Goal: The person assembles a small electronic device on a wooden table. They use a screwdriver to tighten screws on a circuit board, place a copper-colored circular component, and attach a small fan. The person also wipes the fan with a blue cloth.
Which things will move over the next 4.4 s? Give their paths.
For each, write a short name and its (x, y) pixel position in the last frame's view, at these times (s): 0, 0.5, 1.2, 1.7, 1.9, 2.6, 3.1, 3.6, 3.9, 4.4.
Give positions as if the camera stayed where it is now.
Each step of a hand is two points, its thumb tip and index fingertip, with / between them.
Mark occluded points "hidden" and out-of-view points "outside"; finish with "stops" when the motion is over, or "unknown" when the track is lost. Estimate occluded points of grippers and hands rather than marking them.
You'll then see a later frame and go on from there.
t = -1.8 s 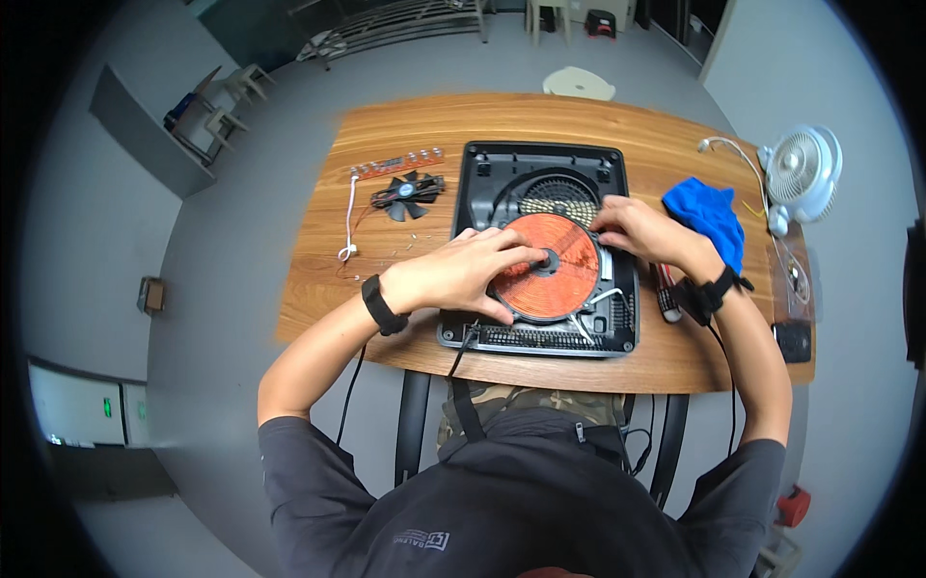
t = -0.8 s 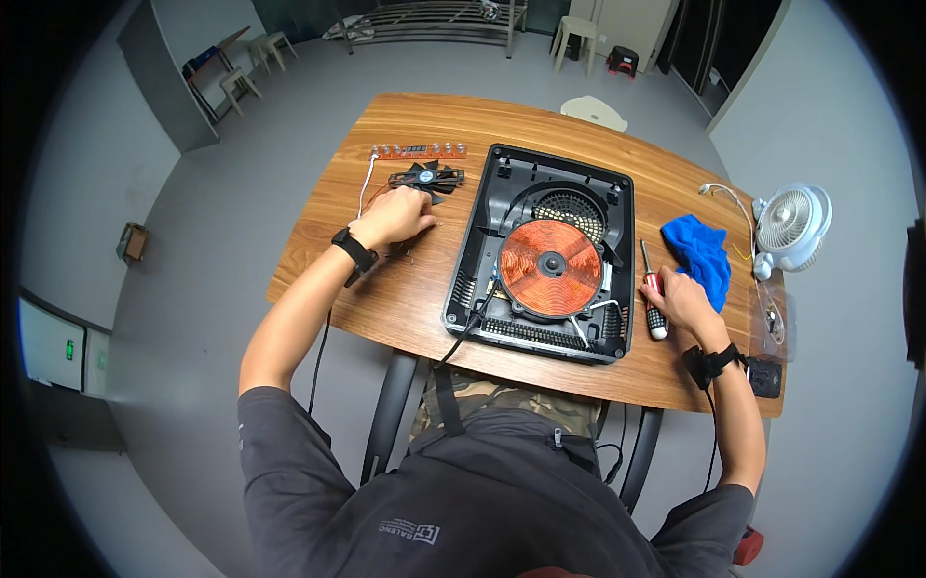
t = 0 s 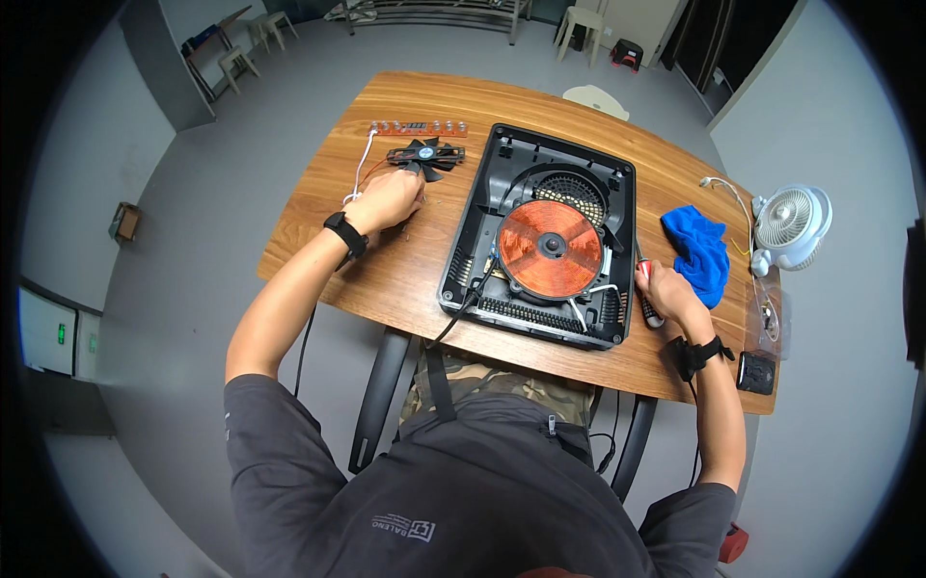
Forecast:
stars-and-stripes handled screwdriver: (645, 282) (644, 281) (661, 273) (622, 258) (601, 259) (601, 264) (604, 265) (606, 264) (605, 265) (598, 276)
small metal screw: hidden hidden (463, 228) (526, 252) (526, 251) (524, 257) (525, 258) (526, 255) (523, 254) (525, 273)
left hand: (418, 202)/(411, 197) (397, 193)/(402, 187) (459, 228)/(457, 220) (519, 254)/(520, 244) (520, 258)/(525, 244) (520, 263)/(528, 249) (520, 265)/(531, 250) (522, 262)/(535, 248) (518, 259)/(530, 246) (517, 276)/(528, 262)
right hand: (635, 272)/(652, 276) (638, 271)/(653, 272) (660, 278)/(673, 275) (643, 256)/(639, 226) (623, 256)/(620, 227) (618, 261)/(615, 233) (620, 260)/(617, 234) (618, 262)/(614, 234) (621, 259)/(615, 231) (600, 264)/(601, 232)

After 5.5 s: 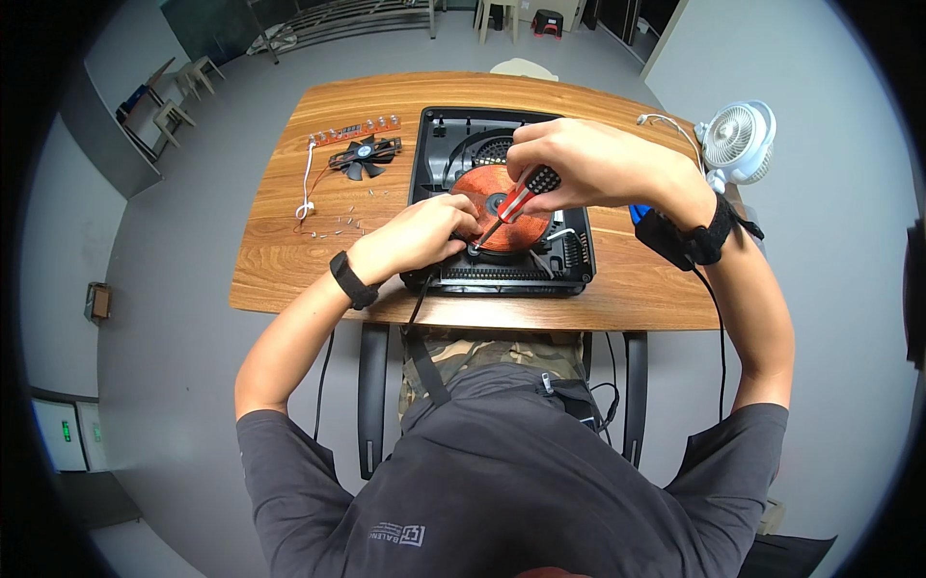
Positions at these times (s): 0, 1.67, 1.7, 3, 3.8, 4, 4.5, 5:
stars-and-stripes handled screwdriver: (517, 202) (487, 201) (487, 201) (481, 199) (483, 204) (486, 206) stops
right hand: (537, 211)/(528, 179) (462, 177)/(485, 150) (467, 174)/(488, 147) (482, 213)/(462, 159) (473, 202)/(498, 159) (459, 192)/(510, 158) (456, 188)/(502, 165) (479, 205)/(480, 173)

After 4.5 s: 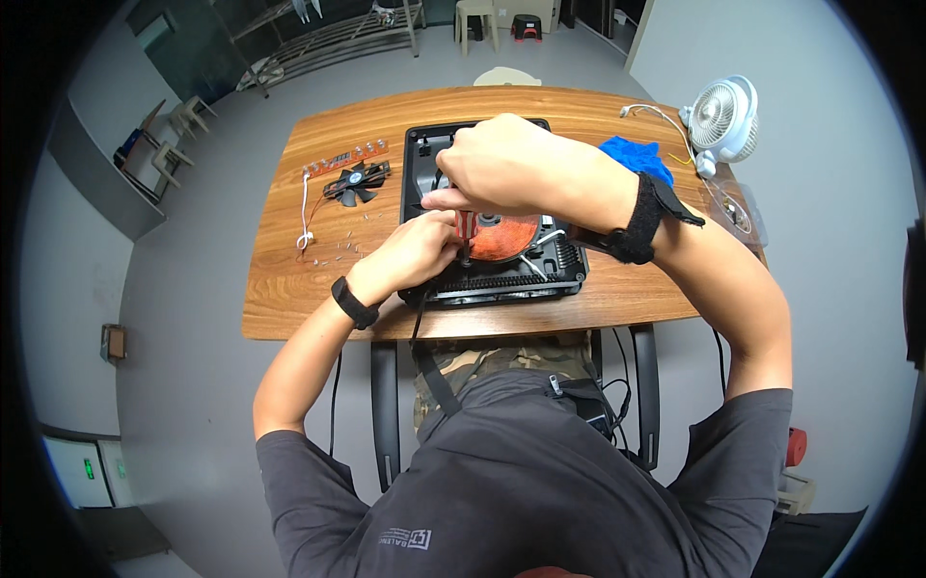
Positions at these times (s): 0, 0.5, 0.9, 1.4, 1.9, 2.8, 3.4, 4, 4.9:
right hand: (436, 205)/(479, 177) (461, 219)/(461, 187) (459, 205)/(452, 174) (461, 214)/(456, 178) (458, 225)/(496, 193) (476, 217)/(484, 188) (475, 219)/(472, 179) (457, 213)/(480, 183) (473, 221)/(485, 193)

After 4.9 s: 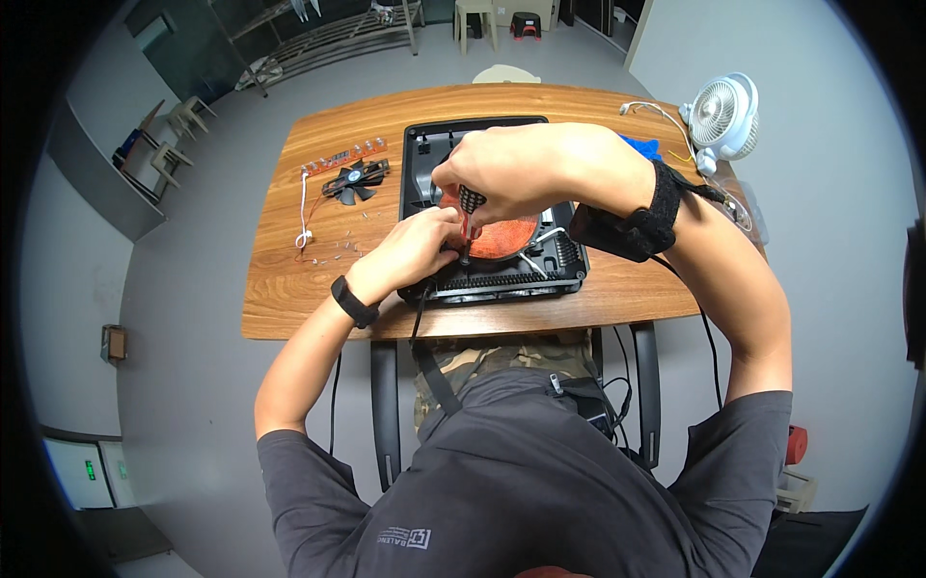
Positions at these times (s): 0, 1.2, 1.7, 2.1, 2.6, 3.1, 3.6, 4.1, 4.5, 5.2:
stars-and-stripes handled screwdriver: (470, 217) (468, 226) (466, 215) (476, 176) (464, 174) (480, 164) (527, 138) (528, 132) (524, 124) (524, 97)
small metal screw: hidden hidden hidden hidden hidden (348, 243) (462, 193) (480, 180) (475, 172) (451, 140)
left hand: (452, 257)/(461, 242) (451, 257)/(460, 238) (453, 259)/(465, 238) (419, 239)/(427, 220) (333, 258)/(332, 249) (338, 250)/(342, 242) (457, 196)/(454, 199) (477, 183)/(479, 183) (470, 172)/(472, 171) (432, 141)/(443, 139)
right hand: (473, 220)/(484, 191) (447, 218)/(476, 186) (468, 212)/(461, 179) (481, 166)/(486, 134) (475, 167)/(470, 136) (492, 153)/(491, 125) (543, 129)/(542, 101) (546, 124)/(543, 96) (543, 113)/(540, 88) (550, 86)/(545, 66)

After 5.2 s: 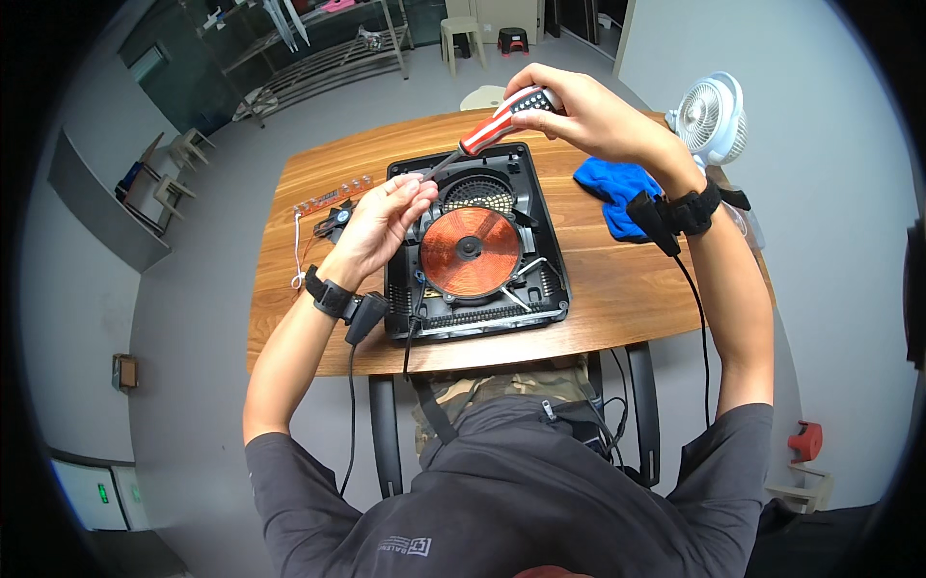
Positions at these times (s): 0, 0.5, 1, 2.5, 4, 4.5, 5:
stars-and-stripes handled screwdriver: (488, 134) (502, 138) (541, 142) (528, 170) (517, 176) stops
small metal screw: (427, 179) (445, 187) (504, 179) (513, 208) hidden hidden hidden
left hand: (408, 183)/(420, 178) (437, 186)/(445, 176) (490, 261)/(491, 210) stops
right hand: (512, 120)/(508, 98) (523, 126)/(521, 103) (559, 137)/(555, 113) (535, 168)/(532, 145) (500, 139)/(521, 131) (493, 140)/(515, 133) (503, 145)/(522, 140)

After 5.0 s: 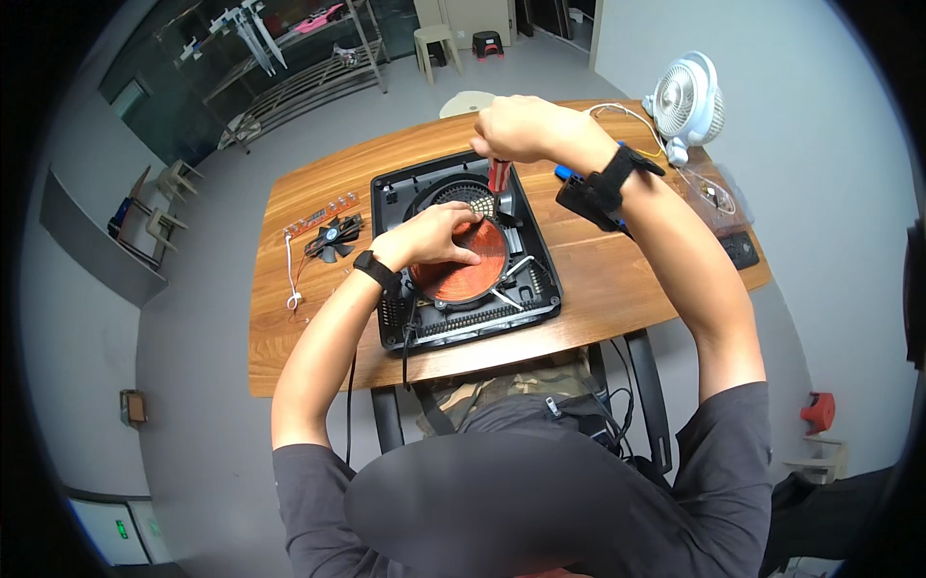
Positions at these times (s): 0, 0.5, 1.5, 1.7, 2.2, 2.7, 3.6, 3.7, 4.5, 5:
right hand: (479, 148)/(497, 141) (484, 160)/(478, 142) (488, 157)/(491, 135) (487, 156)/(494, 135) (492, 156)/(501, 141) (491, 160)/(499, 146) (472, 157)/(496, 135) (471, 158)/(494, 137) (457, 153)/(501, 143) (469, 158)/(498, 147)

